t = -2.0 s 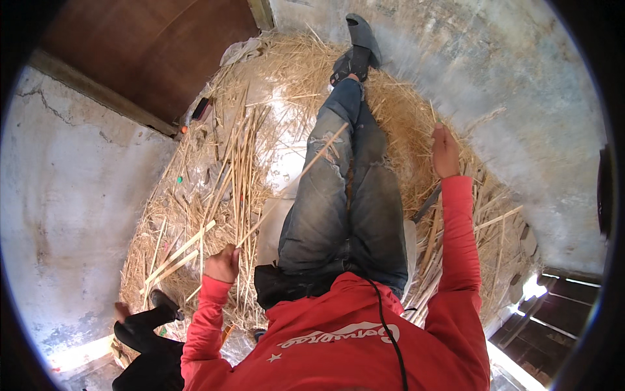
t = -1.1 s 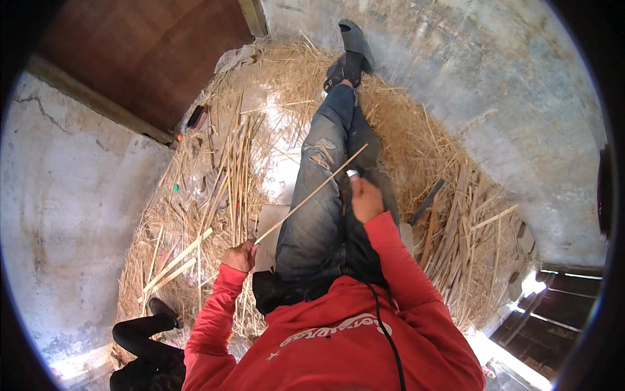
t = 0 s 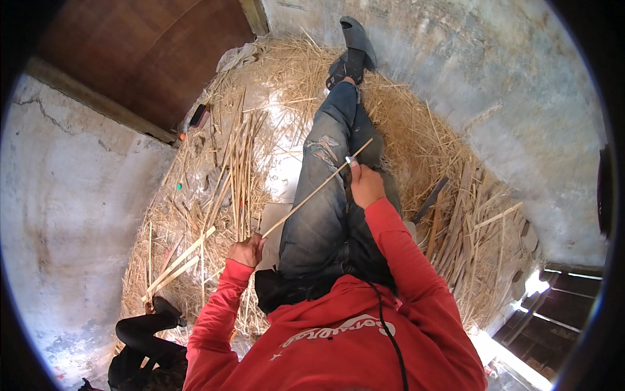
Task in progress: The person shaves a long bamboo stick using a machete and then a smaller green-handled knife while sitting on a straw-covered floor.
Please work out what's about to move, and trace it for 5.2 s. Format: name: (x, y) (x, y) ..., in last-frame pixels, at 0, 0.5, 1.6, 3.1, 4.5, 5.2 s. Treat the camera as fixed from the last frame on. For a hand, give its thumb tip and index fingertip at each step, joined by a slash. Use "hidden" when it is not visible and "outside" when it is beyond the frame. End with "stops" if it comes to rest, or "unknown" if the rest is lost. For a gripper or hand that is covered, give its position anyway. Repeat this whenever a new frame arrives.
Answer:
long bamboo stick: (314, 192) (315, 192) (325, 181) (322, 183) (316, 183) (335, 172)
green-handled knife: (352, 163) (327, 185) (316, 209) (341, 192) (378, 165) (350, 173)
left hand: (265, 240)/(258, 240) (276, 234)/(269, 236) (303, 213)/(296, 215) (304, 207)/(296, 213) (335, 193)/(340, 192) (306, 214)/(303, 210)
right hand: (348, 167)/(353, 176) (327, 189)/(336, 198) (311, 215)/(318, 212) (335, 182)/(341, 205) (367, 149)/(362, 150) (353, 176)/(351, 179)

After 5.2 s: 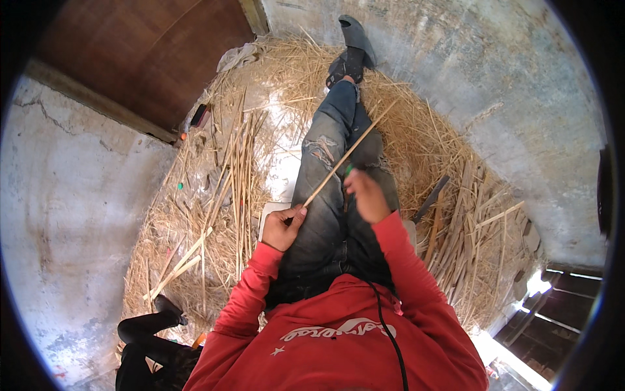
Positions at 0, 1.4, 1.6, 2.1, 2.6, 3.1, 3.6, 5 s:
long bamboo stick: (334, 170) (301, 212) (311, 221) (307, 153) (320, 146) (323, 150) (340, 173) (314, 202)
green-handled knife: (350, 171) (344, 177) (360, 174) (417, 165) (347, 218) (429, 182) (350, 201) (365, 160)
left hand: (305, 212)/(302, 208) (250, 275)/(250, 268) (242, 275)/(245, 270) (268, 223)/(277, 223) (286, 214)/(296, 216) (291, 215)/(300, 217) (309, 216)/(311, 214) (258, 264)/(263, 261)
right hand: (352, 174)/(350, 178) (340, 178)/(349, 186) (402, 149)/(408, 149) (406, 167)/(410, 159) (343, 238)/(355, 231) (414, 186)/(416, 187) (342, 204)/(350, 211) (367, 164)/(375, 170)

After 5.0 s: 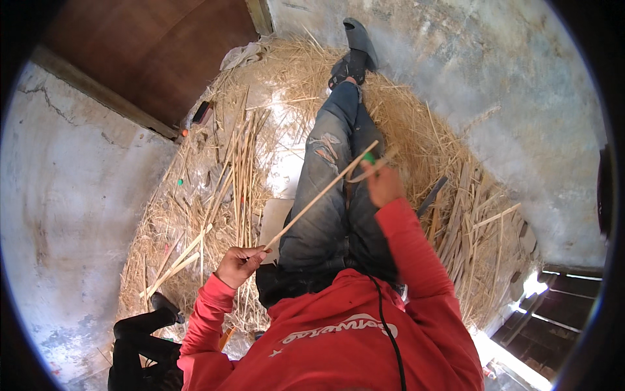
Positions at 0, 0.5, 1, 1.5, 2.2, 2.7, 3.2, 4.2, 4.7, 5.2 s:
long bamboo stick: (318, 197) (326, 159) (340, 167) (334, 176) (297, 155) (359, 128) (367, 124) (367, 146) (364, 142) (358, 138)
green-handled knife: (369, 158) (475, 133) (328, 202) (316, 210) (489, 127) (388, 146) (359, 167) (394, 143) (340, 190) (381, 164)
left hand: (262, 258)/(266, 255) (284, 221)/(289, 226) (309, 208)/(307, 214) (298, 220)/(294, 222) (246, 233)/(248, 239) (306, 200)/(308, 202) (316, 195)/(318, 190) (303, 215)/(303, 207) (316, 206)/(314, 200) (308, 212)/(309, 208)
right hand: (371, 162)/(378, 168) (472, 130)/(472, 149) (326, 205)/(337, 213) (313, 214)/(326, 219) (484, 125)/(478, 143) (365, 148)/(369, 147) (343, 180)/(350, 171) (381, 151)/(384, 159) (339, 191)/(350, 193) (377, 170)/(383, 177)

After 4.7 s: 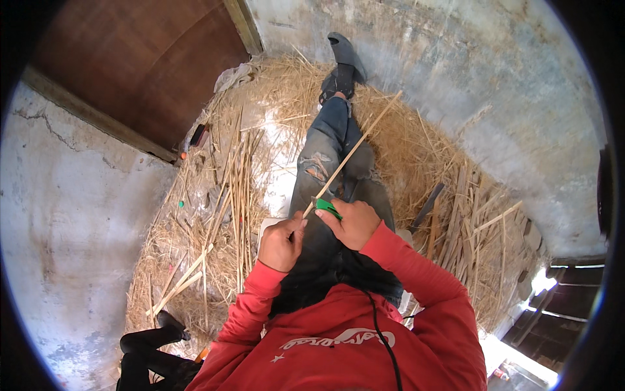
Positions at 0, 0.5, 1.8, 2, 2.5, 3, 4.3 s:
long bamboo stick: (347, 158) (341, 156) (333, 149) (339, 146) (332, 178) (263, 177) (310, 168)
green-handled knife: (327, 207) (364, 179) (346, 180) (321, 203) (367, 148) (481, 133) (441, 128)
left hand: (303, 224)/(302, 219) (295, 231)/(297, 227) (289, 222)/(296, 229) (298, 216)/(304, 224) (292, 234)/(296, 240) (234, 251)/(243, 259) (275, 246)/(283, 260)
right hand: (325, 208)/(337, 209) (359, 186)/(368, 191) (343, 186)/(351, 185) (315, 210)/(330, 208) (357, 153)/(362, 161) (474, 129)/(475, 144) (434, 125)/(431, 141)

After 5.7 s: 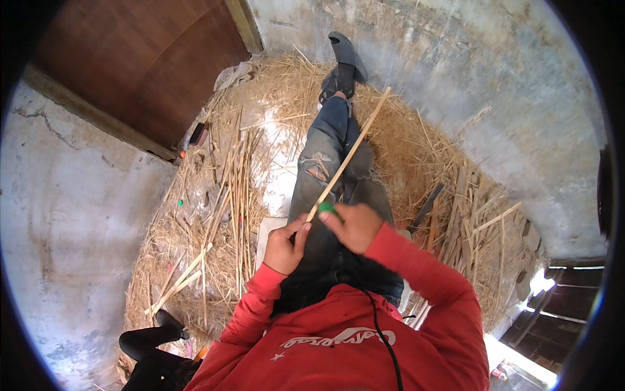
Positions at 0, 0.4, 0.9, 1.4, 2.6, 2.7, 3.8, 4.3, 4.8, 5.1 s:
long bamboo stick: (345, 163) (337, 176) (304, 159) (342, 152) (351, 160) (345, 164) (345, 150) (344, 175) (312, 139) (308, 141)
green-handled knife: (327, 209) (363, 164) (467, 140) (326, 199) (336, 194) (349, 170) (326, 213) (357, 222) (382, 229) (449, 179)
left hand: (307, 228)/(305, 218) (297, 233)/(295, 225) (269, 227)/(278, 227) (309, 209)/(311, 204) (304, 219)/(309, 215) (300, 225)/(306, 218) (309, 211)/(312, 201) (301, 221)/(303, 214) (271, 213)/(287, 214) (274, 215)/(289, 214)
right hand: (329, 210)/(339, 213) (359, 170)/(365, 169) (461, 139)/(457, 152) (322, 205)/(332, 207) (337, 195)/(346, 193) (346, 176)/(353, 175) (325, 218)/(336, 219) (371, 153)/(376, 154) (376, 238)/(381, 226) (434, 180)/(443, 177)

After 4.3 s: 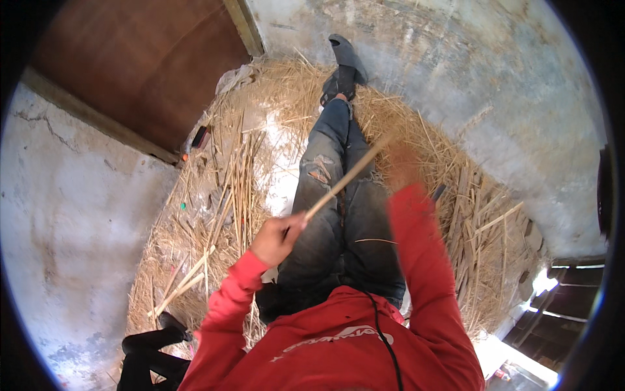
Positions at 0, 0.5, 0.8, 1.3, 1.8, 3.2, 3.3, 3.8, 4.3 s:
long bamboo stick: (347, 178) (314, 142) (311, 144) (342, 164) (345, 186) (351, 179) (348, 178) (329, 156) (349, 143)
green-handled knife: (360, 225) (385, 232) (452, 181) (339, 192) (384, 150) (404, 136) (404, 130) (471, 153) (349, 181)
left hand: (304, 224)/(306, 217) (274, 216)/(290, 216) (277, 218)/(292, 216) (305, 229)/(311, 222) (300, 248)/(308, 243) (304, 238)/(301, 227) (304, 235)/(302, 223) (286, 224)/(284, 214) (309, 208)/(305, 198)
right hand: (374, 155)/(379, 156) (379, 241)/(385, 229) (437, 183)/(446, 179) (337, 196)/(349, 195) (388, 160)/(389, 164) (396, 137)/(401, 144) (398, 131)/(403, 142) (468, 150)/(470, 168) (346, 188)/(355, 192)

